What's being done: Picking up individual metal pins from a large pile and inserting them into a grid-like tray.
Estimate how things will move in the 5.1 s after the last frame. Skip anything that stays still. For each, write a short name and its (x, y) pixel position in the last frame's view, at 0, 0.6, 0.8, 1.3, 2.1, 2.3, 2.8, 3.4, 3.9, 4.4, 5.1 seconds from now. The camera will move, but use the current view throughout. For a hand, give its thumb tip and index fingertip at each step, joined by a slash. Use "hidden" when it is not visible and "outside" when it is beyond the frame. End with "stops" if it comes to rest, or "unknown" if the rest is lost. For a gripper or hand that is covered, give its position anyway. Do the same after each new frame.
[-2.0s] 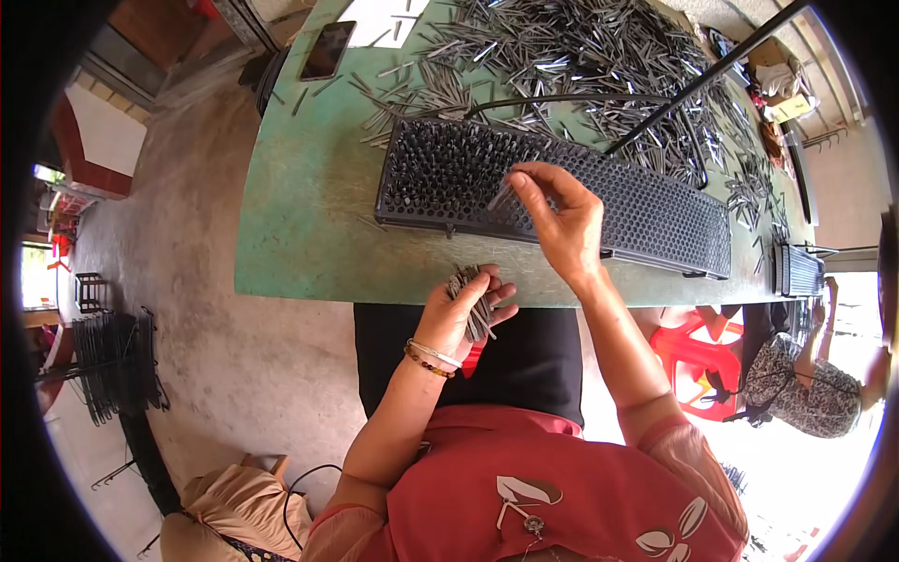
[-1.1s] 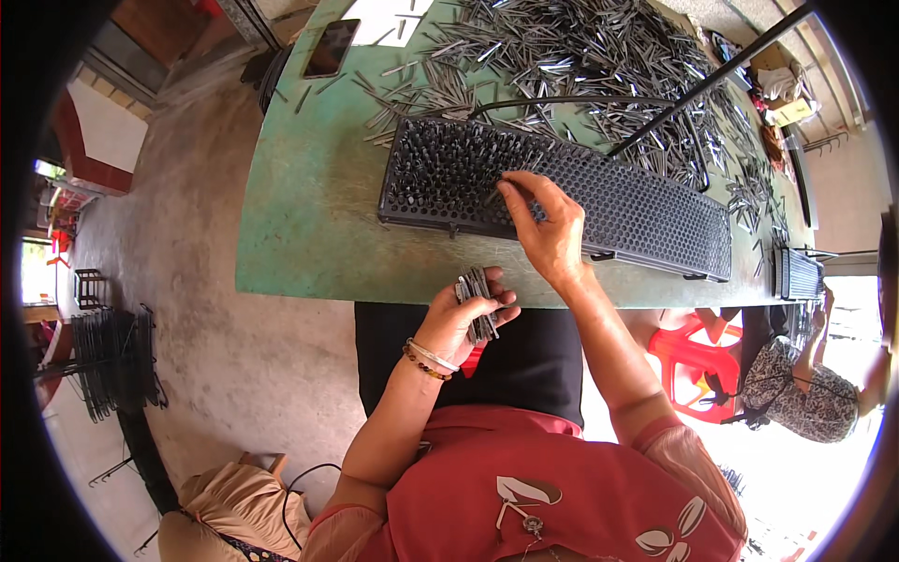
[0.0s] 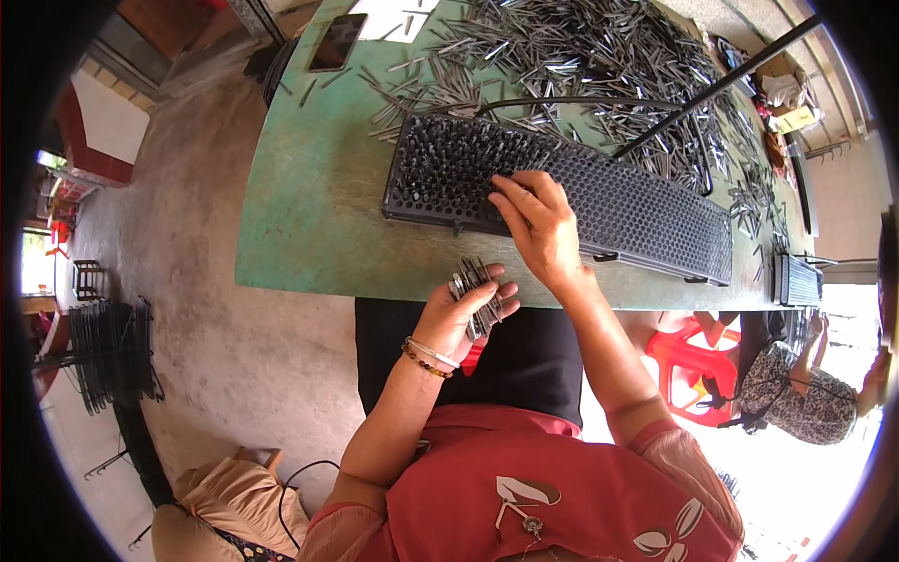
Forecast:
bundle of metal pins: (478, 296) (470, 297) (473, 299) (473, 303) (471, 303) (471, 303) (477, 300) (488, 297) (479, 293) (520, 300) (508, 291)
small pinch of metal pins: hidden (497, 242) (494, 195) (490, 188) (484, 190) hidden hidden hidden hidden hidden hidden
left hand: (491, 286)/(500, 271) (482, 278)/(498, 270) (486, 280)/(500, 272) (489, 291)/(503, 274) (486, 290)/(500, 276) (487, 290)/(499, 276) (489, 285)/(506, 274) (505, 284)/(521, 271) (496, 277)/(506, 265) (531, 275)/(548, 275) (528, 288)/(543, 268)
right hand: (501, 197)/(503, 180) (499, 228)/(499, 221) (495, 189)/(502, 173) (485, 196)/(494, 180) (482, 202)/(488, 179) (484, 207)/(485, 180) (497, 246)/(495, 234) (509, 197)/(516, 173) (514, 229)/(518, 215) (567, 166)/(566, 155) (528, 218)/(531, 206)

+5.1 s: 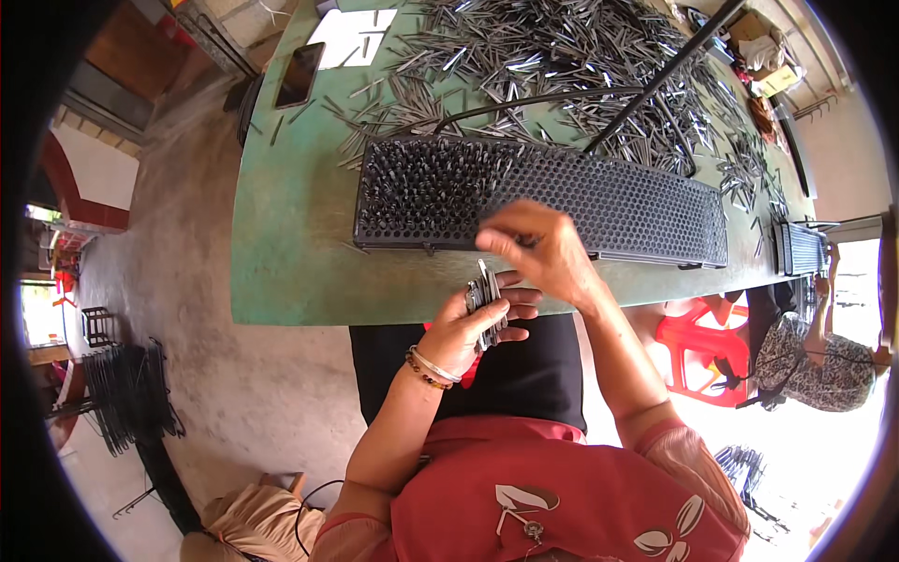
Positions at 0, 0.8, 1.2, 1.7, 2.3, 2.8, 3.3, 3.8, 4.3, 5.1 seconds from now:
bundle of metal pins: (486, 306) (514, 285) (513, 287) (514, 281) (504, 286) (500, 284) (501, 263) (503, 264) (499, 263) (519, 284)
small pinch of metal pins: hidden hidden hidden hidden hidden (561, 216) (542, 247) (542, 246) (545, 223) (560, 158)
left hand: (505, 302)/(521, 279) (530, 275)/(543, 266) (530, 274)/(544, 269) (532, 262)/(547, 257) (513, 257)/(533, 256) (514, 252)/(535, 252) (533, 259)/(529, 265) (533, 266)/(520, 265) (531, 263)/(519, 252) (545, 288)/(540, 273)
right hand: (494, 232)/(497, 219) (541, 154)/(543, 145) (530, 160)/(532, 148) (527, 243)/(527, 235) (546, 299)/(530, 281) (582, 202)/(579, 194) (552, 226)/(547, 218) (556, 231)/(550, 222) (566, 213)/(566, 201) (573, 159)/(573, 147)

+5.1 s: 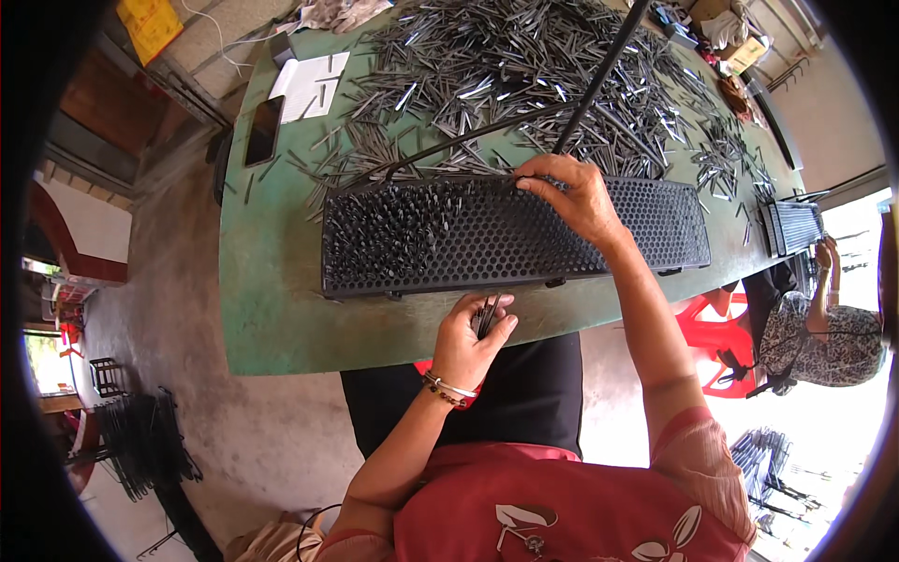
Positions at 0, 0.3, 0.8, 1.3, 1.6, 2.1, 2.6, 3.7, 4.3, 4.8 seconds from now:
left hand: (512, 318)/(507, 303) (512, 318)/(509, 302) (509, 317)/(519, 307) (513, 320)/(524, 308) (508, 316)/(524, 306) (498, 307)/(517, 299) (506, 299)/(525, 285) (496, 301)/(510, 292) (479, 292)/(498, 286) (477, 287)/(506, 280)
right hand: (525, 185)/(524, 171) (523, 188)/(520, 174) (520, 188)/(519, 176) (509, 185)/(508, 175) (512, 186)/(513, 174) (494, 283)/(496, 283) (523, 197)/(525, 177) (501, 204)/(495, 189) (517, 335)/(495, 320) (522, 275)/(515, 258)

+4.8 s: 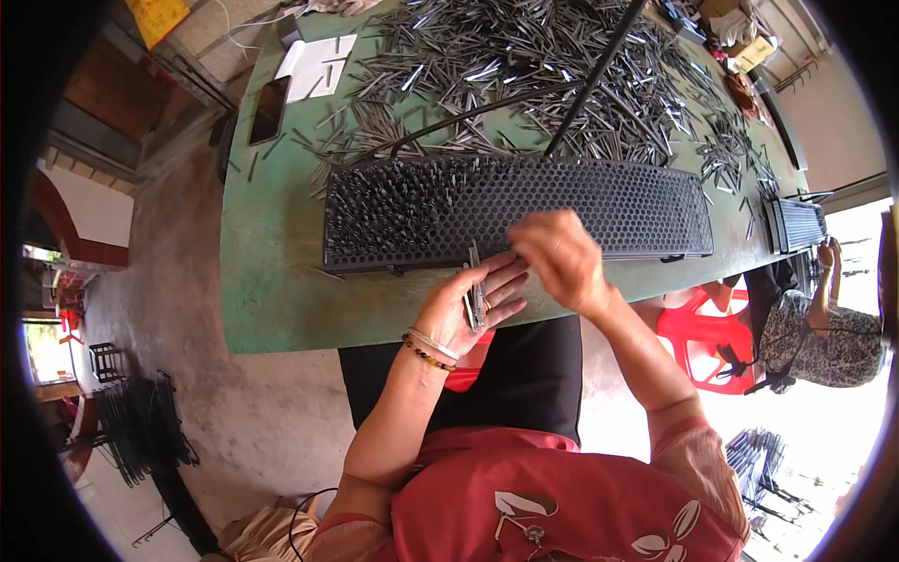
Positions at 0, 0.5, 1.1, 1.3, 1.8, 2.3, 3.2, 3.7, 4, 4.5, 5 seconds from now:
right hand: (525, 252)/(518, 233) (522, 157)/(518, 147) (515, 163)/(510, 152) (514, 167)/(510, 153) (515, 182)/(512, 169) (498, 245)/(497, 247) (503, 167)/(505, 155) (497, 172)/(500, 161) (494, 175)/(494, 161) (496, 173)/(498, 157) (502, 172)/(503, 157)

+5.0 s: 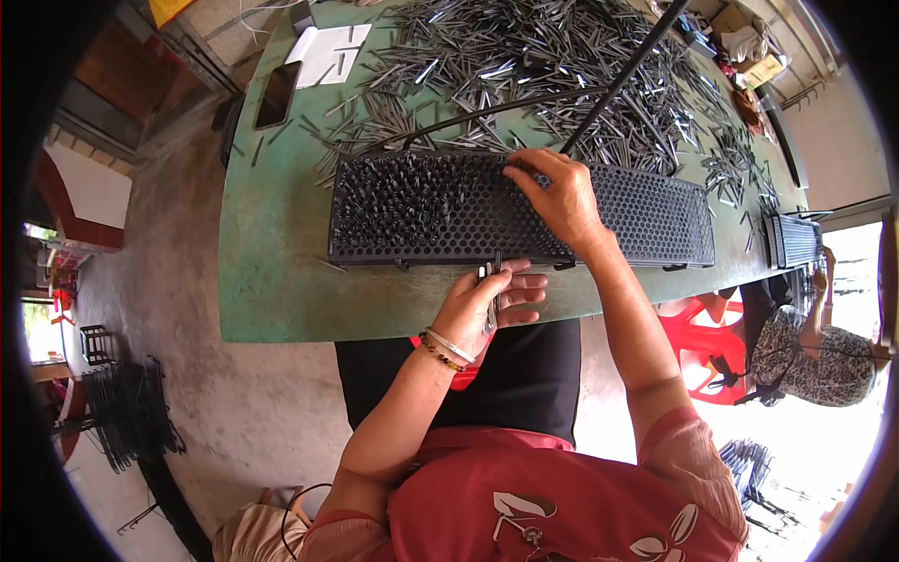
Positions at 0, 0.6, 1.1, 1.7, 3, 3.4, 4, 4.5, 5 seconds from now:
bundle of metal pins: (489, 294) (493, 298) (484, 296) (481, 299) (479, 286) (481, 288) (484, 289) (490, 313) (483, 311)
small pinch of metal pins: hidden hidden hidden (507, 196) (497, 170) (495, 172) hidden hidden hidden
right hand: (515, 173)/(517, 157) (517, 174)/(516, 158) (506, 232)/(504, 222) (526, 174)/(523, 173) (512, 168)/(512, 156) (513, 176)/(513, 160) (498, 182)/(497, 167) (510, 170)/(515, 153) (506, 182)/(507, 165)

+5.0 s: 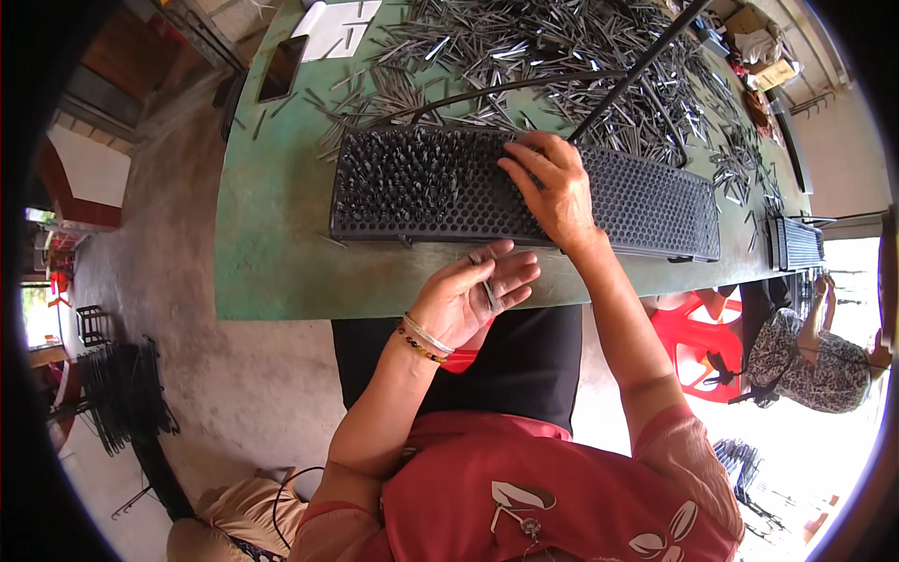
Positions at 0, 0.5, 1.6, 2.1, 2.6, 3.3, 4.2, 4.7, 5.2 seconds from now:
black perforated grid tray: (528, 190) (528, 190) (528, 190) (528, 190) (530, 191) (509, 204) (580, 205) stops
left hand: (490, 262)/(512, 246) (507, 296)/(480, 223) (334, 232)/(325, 218) (336, 228)/(334, 227) (335, 225)/(339, 228) (256, 240)/(246, 228) (515, 52)/(538, 18) outside (499, 8)/outside
right hand: (517, 162)/(520, 145) (501, 284)/(493, 278) (504, 164)/(507, 149) (509, 166)/(511, 147) (718, 220)/(720, 225) (685, 216)/(680, 219) (699, 260)/(687, 251) (699, 269)/(687, 262) (699, 272)/(686, 268)

